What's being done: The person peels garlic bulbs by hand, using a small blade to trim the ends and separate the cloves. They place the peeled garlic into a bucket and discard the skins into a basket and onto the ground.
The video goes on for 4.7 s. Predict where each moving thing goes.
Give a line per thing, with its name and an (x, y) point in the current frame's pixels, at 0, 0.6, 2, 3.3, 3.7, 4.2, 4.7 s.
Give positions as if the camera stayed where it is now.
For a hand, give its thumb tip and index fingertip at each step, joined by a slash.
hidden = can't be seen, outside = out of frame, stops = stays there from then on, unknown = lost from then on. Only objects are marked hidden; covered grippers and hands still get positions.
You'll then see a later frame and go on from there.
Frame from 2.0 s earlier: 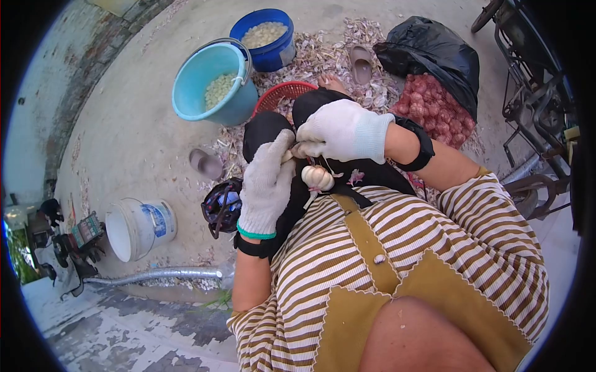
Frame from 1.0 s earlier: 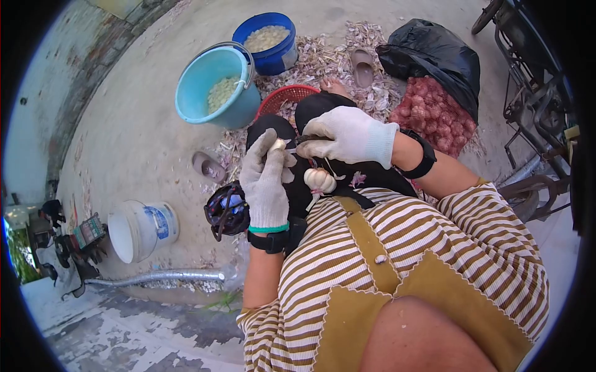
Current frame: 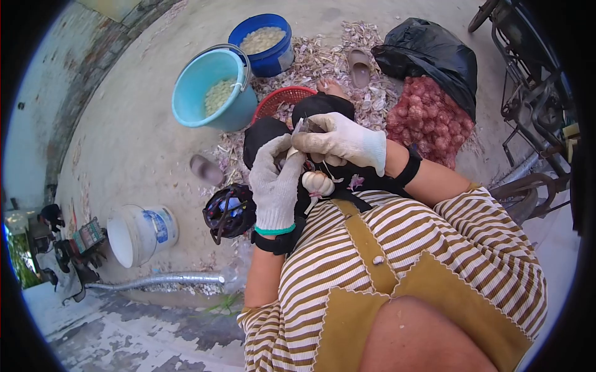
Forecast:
small metal blade: (299, 126) (301, 136) (296, 112) (342, 109) (352, 117) (313, 139) (314, 142)
garlic bulb with stem: (318, 183) (318, 183) (318, 183) (324, 183) (291, 149) (295, 154) (299, 174)
pale garlic clove: (292, 152) (292, 144) (286, 135) hidden hidden hidden hidden
left hand: (293, 152)/(284, 140) (286, 153)/(284, 144) (301, 150)/(277, 118) (325, 193)/(323, 169) (268, 136)/(286, 137) (270, 143)/(286, 135) (276, 142)/(300, 145)
right hand: (292, 140)/(300, 149) (293, 143)/(296, 128) (280, 114)/(288, 139) (327, 108)/(323, 132) (337, 116)/(331, 139) (304, 165)/(304, 134) (301, 159)/(297, 146)

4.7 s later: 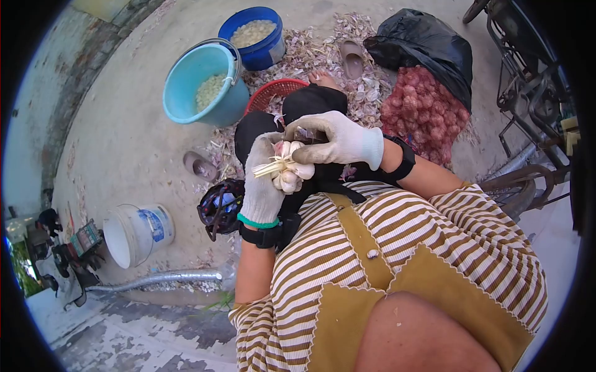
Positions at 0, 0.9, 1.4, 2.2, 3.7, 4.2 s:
small metal blade: (305, 134) (330, 132) (328, 142) (304, 143) (315, 112) (307, 129)
garlic bulb with stem: (292, 167) (300, 148) (302, 156) (290, 157) (309, 178) (309, 178)
left hand: (266, 135)/(292, 138) (278, 146)/(277, 127) (268, 147)/(277, 132) (265, 149)/(271, 135) (291, 146)/(294, 141) (261, 141)/(280, 139)
right hand: (292, 152)/(288, 138) (296, 138)/(290, 126) (299, 145)/(289, 128) (290, 155)/(287, 136) (291, 128)/(298, 143) (288, 148)/(285, 141)

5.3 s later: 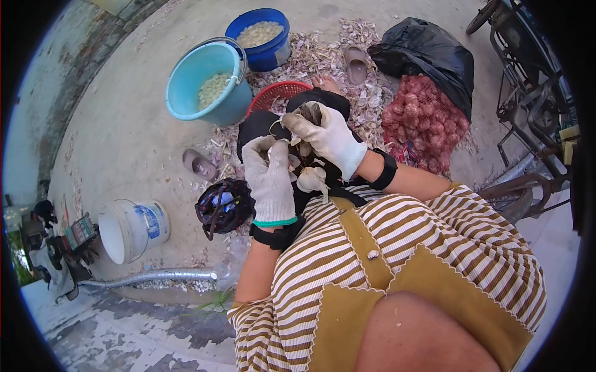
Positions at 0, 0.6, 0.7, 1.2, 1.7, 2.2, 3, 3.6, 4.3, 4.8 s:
small metal blade: (305, 112) (319, 115) (321, 115) (320, 135) (322, 134) hidden hidden hidden hidden hidden
pinkish-white garlic clove: hidden (285, 157) (280, 155) (291, 157) (307, 299) hidden hidden hidden hidden (266, 120)
pink garlic clove: hidden (284, 172) (280, 172) (286, 177) hidden hidden hidden hidden hidden (265, 154)
white garlic clove: (297, 138) (317, 127) (313, 144) (304, 151) stops
left hand: (281, 143)/(273, 140) (277, 153)/(287, 142) (265, 151)/(279, 139) (283, 153)/(291, 145) (309, 299)/(322, 264) outside/(337, 371) outside/(345, 342) outside (356, 292)/(363, 239) (254, 117)/(263, 108)
right hand: (286, 120)/(290, 126) (314, 105)/(305, 137) (299, 124)/(304, 147) (312, 148)/(321, 146) (325, 133)/(322, 155) (324, 133)/(320, 155) (324, 126)/(321, 149) (325, 126)/(324, 149) (328, 112)/(325, 136) (320, 108)/(310, 120)

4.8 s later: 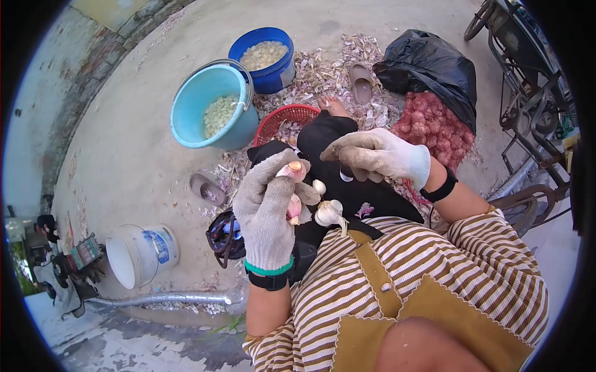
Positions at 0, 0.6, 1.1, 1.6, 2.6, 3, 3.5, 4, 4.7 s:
small metal blade: hidden (325, 184) (317, 199) (311, 187) (302, 161) (308, 152) (305, 186) (305, 190) (321, 159)
pinkish-white garlic clove: (292, 171) (305, 199) (301, 218) (296, 201) (304, 190) (281, 202) (288, 201) (292, 203) hidden
pink garlic clove: (293, 207) (291, 230) (293, 236) (290, 222) (286, 222) (285, 222) (290, 220) (292, 222) hidden
left hand: (281, 170)/(287, 157) (297, 202)/(300, 183) (282, 216)/(299, 198) (275, 191)/(289, 181) (294, 186)/(292, 166) (262, 193)/(275, 180) (276, 192)/(281, 175) (276, 196)/(284, 185) (329, 198)/(321, 191)
right hand: (343, 153)/(331, 161) (343, 200)/(330, 184) (337, 209)/(326, 209) (334, 197)/(323, 187) (321, 182)/(303, 178) (310, 162)/(322, 156) (317, 197)/(325, 179) (320, 205)/(326, 190) (325, 165)/(320, 171)

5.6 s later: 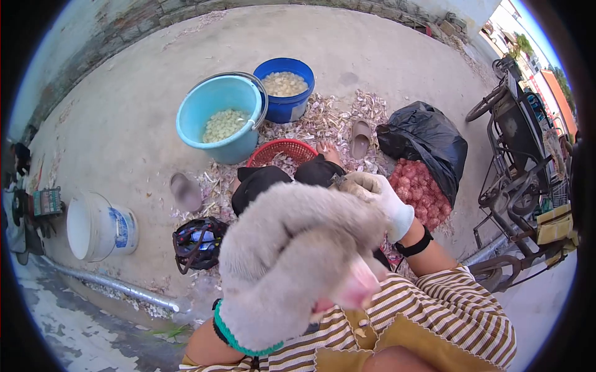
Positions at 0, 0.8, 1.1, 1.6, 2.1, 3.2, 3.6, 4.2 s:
small metal blade: (341, 179) (323, 206) (325, 224) (312, 197) (335, 198) (319, 196) (315, 182) (308, 185)
pinkish-white garlic clove: (357, 284) (307, 214) (311, 232) (297, 198) (292, 206) (287, 210) (300, 206) (296, 201)
pink garlic clove: (322, 305) (296, 234) (301, 247) (303, 232) (288, 241) (287, 243) (305, 244) (295, 238)
left hand: (336, 240)/(350, 197) (294, 188)/(303, 187) (300, 203)/(320, 201) (294, 195)/(305, 186) (296, 210)/(296, 196) (285, 215)/(291, 192) (305, 212)/(301, 186) (298, 203)/(292, 190)
right hand: (343, 183)/(331, 192) (343, 220)/(331, 207) (345, 234)/(331, 230) (321, 209)/(315, 206) (342, 214)/(339, 204) (325, 205)/(318, 212) (306, 196)/(305, 199) (301, 200)/(305, 201)

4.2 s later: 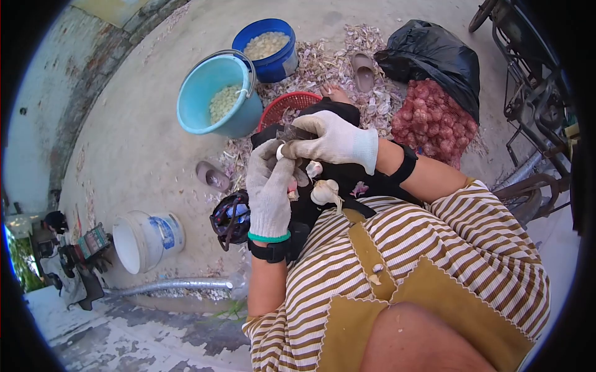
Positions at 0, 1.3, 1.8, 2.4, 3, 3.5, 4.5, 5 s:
small metal blade: (290, 133) (298, 160) (300, 132) (305, 148) (301, 154) (317, 155) (287, 113) (309, 114)
pinkish-white garlic clove: (282, 152) (280, 158) (285, 165) (289, 162) (277, 162) (250, 150) hidden hidden
pink garlic clove: (292, 188) (290, 191) (289, 196) (287, 193) (286, 190) (264, 174) (278, 131) (287, 138)
left hand: (283, 153)/(278, 142) (277, 160)/(285, 147) (285, 167)/(289, 150) (290, 166)/(284, 146) (265, 162)/(274, 148) (246, 151)/(255, 147) (264, 124)/(244, 103) (299, 149)/(276, 122)
right hand: (284, 149)/(293, 149) (313, 167)/(312, 160) (308, 140)/(311, 135) (307, 160)/(320, 152) (302, 162)/(308, 167) (318, 162)/(325, 164) (277, 123)/(284, 141) (291, 127)/(296, 143)

